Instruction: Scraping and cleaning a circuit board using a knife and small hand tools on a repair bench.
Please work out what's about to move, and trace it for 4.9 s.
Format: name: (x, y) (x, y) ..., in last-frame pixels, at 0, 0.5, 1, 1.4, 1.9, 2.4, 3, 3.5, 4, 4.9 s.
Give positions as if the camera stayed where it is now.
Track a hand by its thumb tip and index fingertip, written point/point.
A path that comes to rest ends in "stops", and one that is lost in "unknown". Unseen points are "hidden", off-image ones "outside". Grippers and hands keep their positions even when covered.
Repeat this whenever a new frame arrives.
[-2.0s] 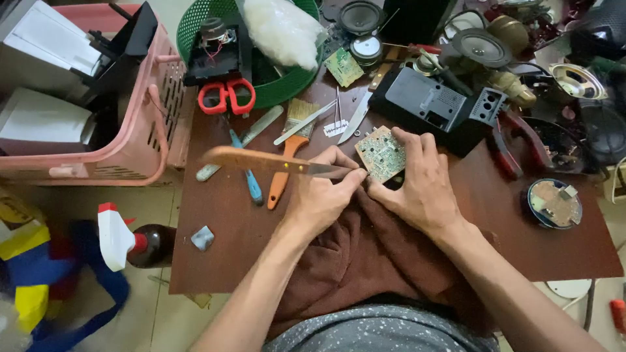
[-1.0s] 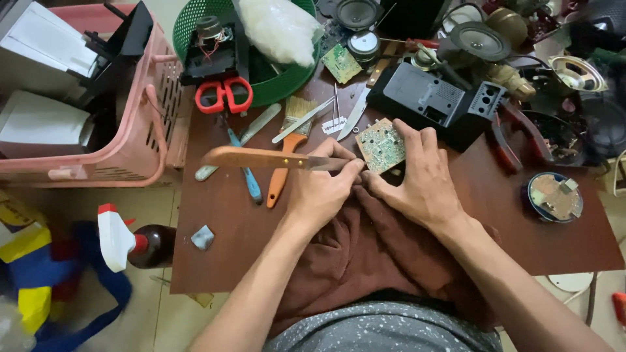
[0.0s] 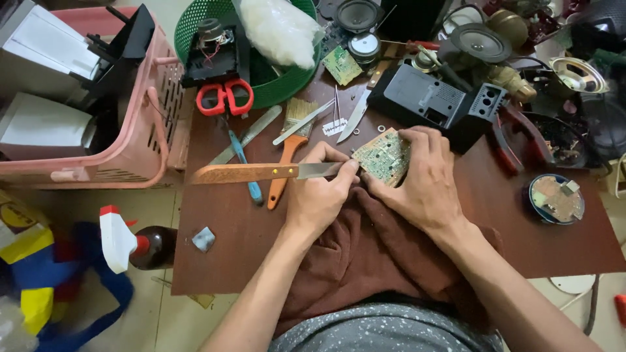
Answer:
wooden-handled knife: (280, 171) (284, 171) (300, 167) (303, 169) (309, 185) (319, 198) (308, 182) (311, 180) (308, 182) (298, 173)
left hand: (356, 163)/(352, 165) (359, 167)/(354, 167) (370, 171)/(367, 171) (373, 171)/(369, 171) (373, 171)/(368, 172) (375, 173)/(371, 175) (373, 167)/(368, 171) (375, 167)/(369, 170) (376, 170)/(370, 172) (369, 163)/(363, 164)
right hand: (368, 180)/(402, 134) (369, 181)/(405, 133) (370, 179)/(406, 134) (373, 182)/(406, 135) (372, 177)/(408, 135) (375, 178)/(408, 132) (373, 178)/(407, 134) (372, 178)/(407, 133) (375, 176)/(407, 133) (371, 183)/(403, 117)

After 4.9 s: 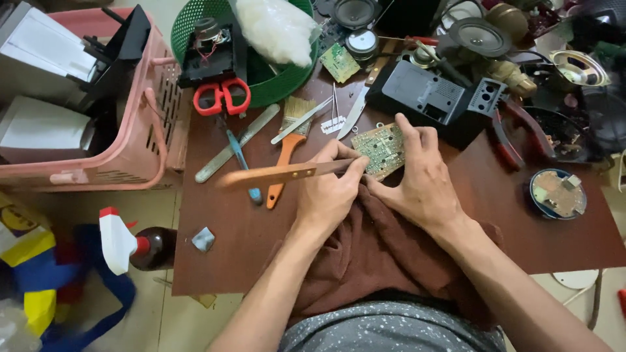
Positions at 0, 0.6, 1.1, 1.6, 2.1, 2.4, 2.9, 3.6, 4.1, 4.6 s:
wooden-handled knife: (296, 171) (297, 163) (294, 148) (303, 149) (296, 143) (296, 154) (293, 150) (294, 150) (276, 153) (262, 165)
rectangular circuit board with knobs: (380, 150) (380, 150) (380, 150) (381, 149) (380, 150) (380, 150) (380, 151) (380, 150) (391, 142) (376, 163)
left hand: (367, 160)/(361, 161) (369, 166)/(363, 165) (368, 166)/(362, 163) (370, 165)/(367, 164) (371, 164)/(363, 162) (369, 166)/(365, 166) (368, 164)/(362, 164) (367, 162)/(362, 160) (355, 150)/(348, 150) (337, 140)/(332, 143)
right hand: (370, 180)/(401, 113) (372, 182)/(397, 114) (372, 180)/(397, 113) (373, 180)/(397, 113) (373, 182)/(397, 114) (371, 181)/(397, 114) (372, 182)/(396, 113) (372, 182)/(396, 114) (382, 160)/(419, 103) (368, 195)/(361, 176)

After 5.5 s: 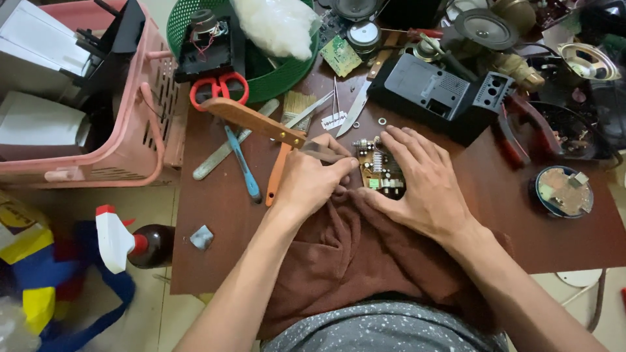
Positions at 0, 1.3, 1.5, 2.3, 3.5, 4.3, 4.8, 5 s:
wooden-handled knife: (284, 134) (306, 222) (320, 222) (303, 160) (294, 165) stops
left hand: (353, 160)/(346, 165) (360, 177)/(364, 174) (355, 189)/(349, 191) (326, 153)/(332, 118) (349, 162)/(346, 170) (354, 158)/(355, 164) (356, 158)/(354, 161) (353, 156)/(350, 166)
right hand: (361, 194)/(382, 133) (368, 180)/(388, 136) (368, 185)/(386, 136) (370, 181)/(388, 137) (369, 185)/(386, 140) stops

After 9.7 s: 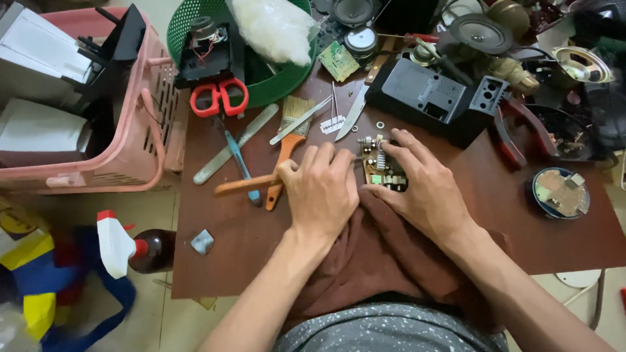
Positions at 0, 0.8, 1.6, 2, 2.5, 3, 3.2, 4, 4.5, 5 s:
wooden-handled knife: (291, 175) (287, 181) (287, 164) (287, 175) (284, 179) (284, 181) (283, 181) (302, 205) (265, 176) (313, 185)
rectangular circuit board with knobs: (382, 164) (384, 163) (384, 162) (384, 163) (383, 163) (384, 161) (383, 159) (377, 148) (374, 143) (374, 141)
left hand: (345, 166)/(348, 169) (338, 170)/(343, 172) (345, 166)/(348, 175) (345, 169)/(351, 170) (339, 175)/(347, 180) (345, 179)/(347, 187) (334, 173)/(348, 180) (320, 166)/(337, 144) (328, 157)/(332, 148) (360, 169)/(364, 163)
right hand: (369, 188)/(385, 144) (367, 188)/(385, 143) (367, 187)/(384, 142) (368, 187)/(385, 141) (364, 187)/(384, 140) (364, 187)/(384, 140) (363, 183)/(385, 139) (372, 166)/(368, 137) (371, 165)/(378, 121) (381, 171)/(382, 124)

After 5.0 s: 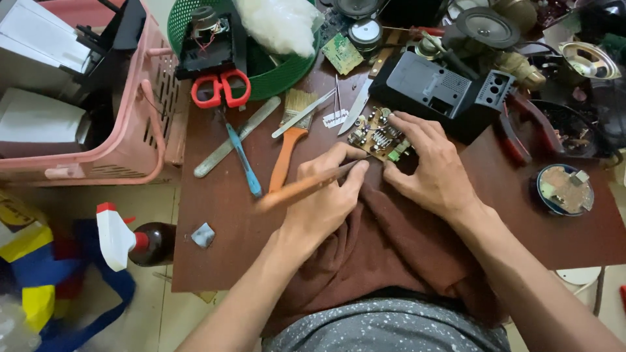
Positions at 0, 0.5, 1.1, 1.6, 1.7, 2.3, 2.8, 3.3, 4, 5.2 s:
wooden-handled knife: (318, 180) (314, 161) (328, 189) (296, 140) (296, 141) (315, 159) (286, 150) (278, 142) stops
metal tweezers: (303, 113) (303, 113) (303, 113) (303, 113) (303, 113) (303, 113) (303, 113) (315, 105) (343, 160) (359, 165)
left hand: (366, 164)/(370, 157) (362, 155)/(369, 151) (368, 160)/(376, 156) (358, 150)/(361, 147) (359, 152)/(362, 148) (364, 153)/(370, 149) (352, 138)/(347, 137) (311, 112)/(306, 113) (339, 176)/(346, 164) (354, 170)/(366, 164)
right hand: (386, 166)/(388, 118) (385, 165)/(390, 117) (388, 164)/(387, 118) (388, 163)/(390, 116) (387, 162)/(390, 116) (385, 163)/(389, 117) (384, 162)/(389, 115) (381, 155)/(392, 117) (379, 164)/(391, 115) (381, 164)/(384, 116)

